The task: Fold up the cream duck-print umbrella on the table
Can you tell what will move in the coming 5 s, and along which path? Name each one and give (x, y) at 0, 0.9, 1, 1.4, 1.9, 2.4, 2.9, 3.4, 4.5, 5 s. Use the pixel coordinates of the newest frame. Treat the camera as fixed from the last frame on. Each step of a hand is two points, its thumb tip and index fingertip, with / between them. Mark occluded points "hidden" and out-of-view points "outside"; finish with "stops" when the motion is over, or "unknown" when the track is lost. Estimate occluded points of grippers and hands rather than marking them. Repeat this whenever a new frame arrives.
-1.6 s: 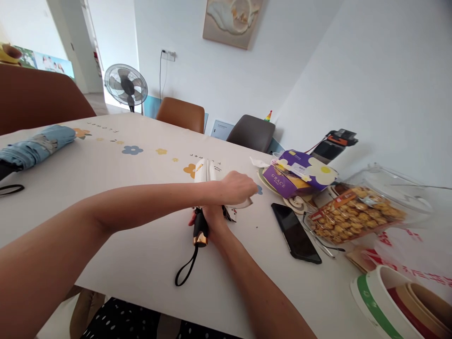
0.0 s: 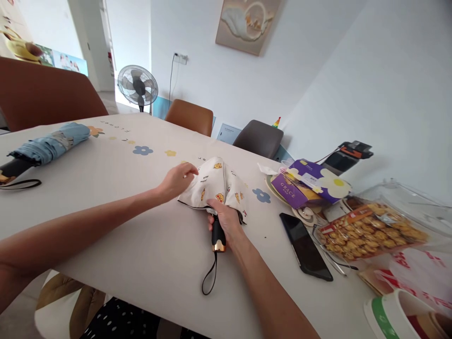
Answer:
cream duck-print umbrella: (218, 195) (221, 190) (223, 189) (214, 194) (212, 191) (205, 196) (203, 198) (214, 195) stops
left hand: (192, 175)/(199, 176) (219, 168)/(215, 156) (224, 174)/(221, 164) (227, 179)/(224, 178) (220, 169)/(222, 172) (209, 156)/(212, 160) (202, 157)/(202, 160) (221, 171)/(221, 174) (218, 180)/(218, 180) (220, 179)/(219, 180)
right hand: (208, 199)/(212, 205) (210, 197)/(212, 205) (212, 195)/(215, 204) (202, 205)/(205, 212) (200, 200)/(199, 202) (193, 204)/(195, 213) (189, 208)/(193, 216) (200, 201)/(202, 210) (198, 203)/(199, 213) (198, 204)/(201, 215)

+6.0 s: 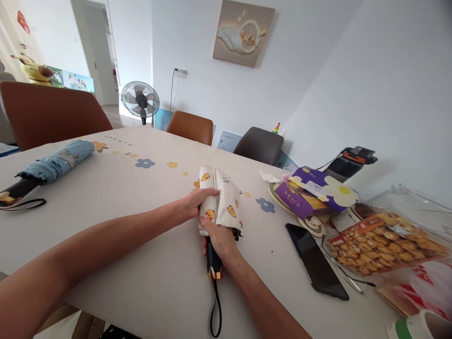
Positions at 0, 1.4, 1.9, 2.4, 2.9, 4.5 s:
cream duck-print umbrella: (214, 210) (225, 210) (222, 210) (217, 205) (214, 204) (223, 206)
left hand: (221, 192)/(221, 192) (223, 185)/(221, 178) (245, 194)/(241, 193) (201, 169)/(200, 163) (188, 178)/(184, 173) (229, 183)/(225, 184)
right hand: (202, 217)/(204, 228) (209, 212)/(207, 220) (207, 215)/(207, 219) (206, 216)/(208, 222) (225, 203)/(213, 218) (207, 218)/(208, 223)

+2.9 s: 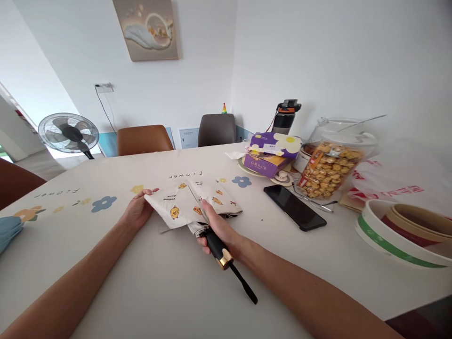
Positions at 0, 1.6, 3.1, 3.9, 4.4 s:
cream duck-print umbrella: (194, 209) (202, 206) (192, 209) (203, 209) (206, 210)
left hand: (156, 197)/(150, 194) (197, 182)/(195, 184) (177, 175)/(179, 173) (210, 189)/(217, 183) (228, 190)/(230, 191)
right hand: (200, 204)/(197, 224) (191, 228)/(194, 231) (185, 230)/(183, 221) (186, 225)/(189, 228) (186, 227)/(189, 227)

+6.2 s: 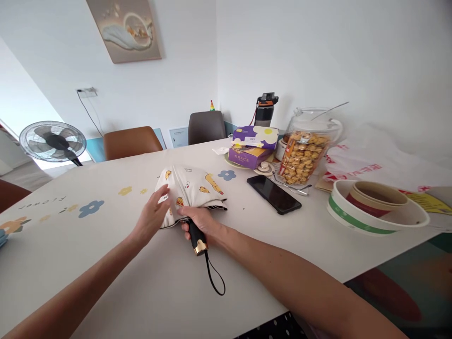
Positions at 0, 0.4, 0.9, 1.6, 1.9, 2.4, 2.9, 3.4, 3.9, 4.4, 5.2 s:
cream duck-print umbrella: (186, 195) (181, 202) (190, 191) (173, 202) (172, 199) (171, 201) (173, 205) (183, 197) (179, 198) (190, 199) (192, 202)
left hand: (169, 198)/(168, 187) (166, 175)/(154, 168) (184, 179)/(182, 179) (159, 171)/(162, 170) (155, 169)/(162, 168) (155, 170)/(161, 169) (152, 172)/(156, 173) (166, 176)/(172, 182) (179, 186)/(186, 186) (173, 185)/(168, 181) (211, 178)/(216, 180)
right hand: (178, 212)/(182, 214) (170, 227)/(176, 230) (178, 208)/(180, 213) (164, 229)/(171, 236) (166, 220)/(162, 219) (166, 218)/(163, 211) (162, 226)/(166, 228) (173, 211)/(176, 216) (171, 212)/(168, 216) (176, 215)/(178, 216) (174, 216)/(178, 217)

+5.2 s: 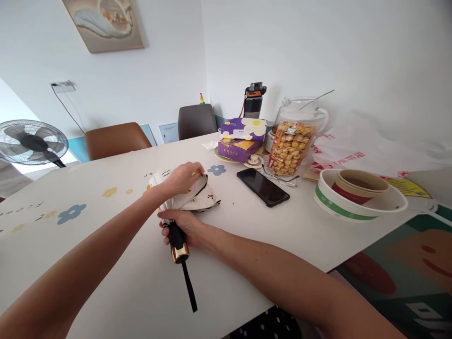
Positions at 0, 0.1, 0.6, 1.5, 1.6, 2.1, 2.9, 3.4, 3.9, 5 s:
cream duck-print umbrella: (178, 200) (179, 198) (168, 197) (176, 192) (176, 191) (164, 205) (155, 201) (154, 203) (154, 203) (165, 198)
left hand: (198, 173)/(203, 175) (185, 166)/(191, 166) (117, 215)/(123, 212) (166, 194)/(166, 191) (170, 186)/(170, 188) (152, 174)/(154, 176) (138, 171)/(143, 168) (138, 173)/(143, 172) (119, 168)/(131, 170) (140, 172)/(153, 177)
right hand: (159, 216)/(163, 216) (160, 214)/(163, 214) (161, 204)/(164, 211) (163, 209)/(167, 209) (162, 211)/(165, 211) (151, 233)/(157, 234) (149, 220)/(146, 209) (147, 222)/(146, 224) (143, 231)/(147, 228) (151, 221)/(158, 221)

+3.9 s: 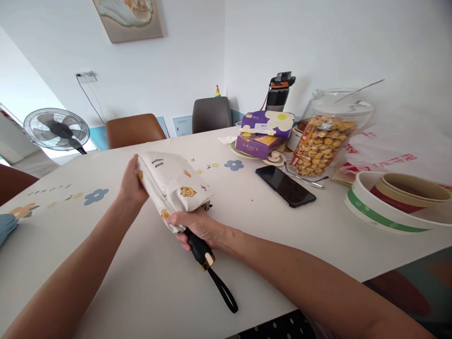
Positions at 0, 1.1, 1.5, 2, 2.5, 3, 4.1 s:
cream duck-print umbrella: (174, 194) (185, 190) (200, 190) (197, 190) (203, 191) (194, 187) (190, 186)
left hand: (142, 157)/(152, 159) (162, 162)/(173, 168) (188, 181)/(184, 171) (218, 185)/(232, 185) (213, 163)/(219, 163) (149, 192)/(153, 190) (174, 199)/(171, 186)
right hand: (167, 220)/(169, 217) (172, 211)/(178, 212) (181, 201)/(184, 203) (182, 205)/(185, 204) (181, 204)/(184, 205) (181, 203)/(186, 203) (180, 207)/(184, 207)

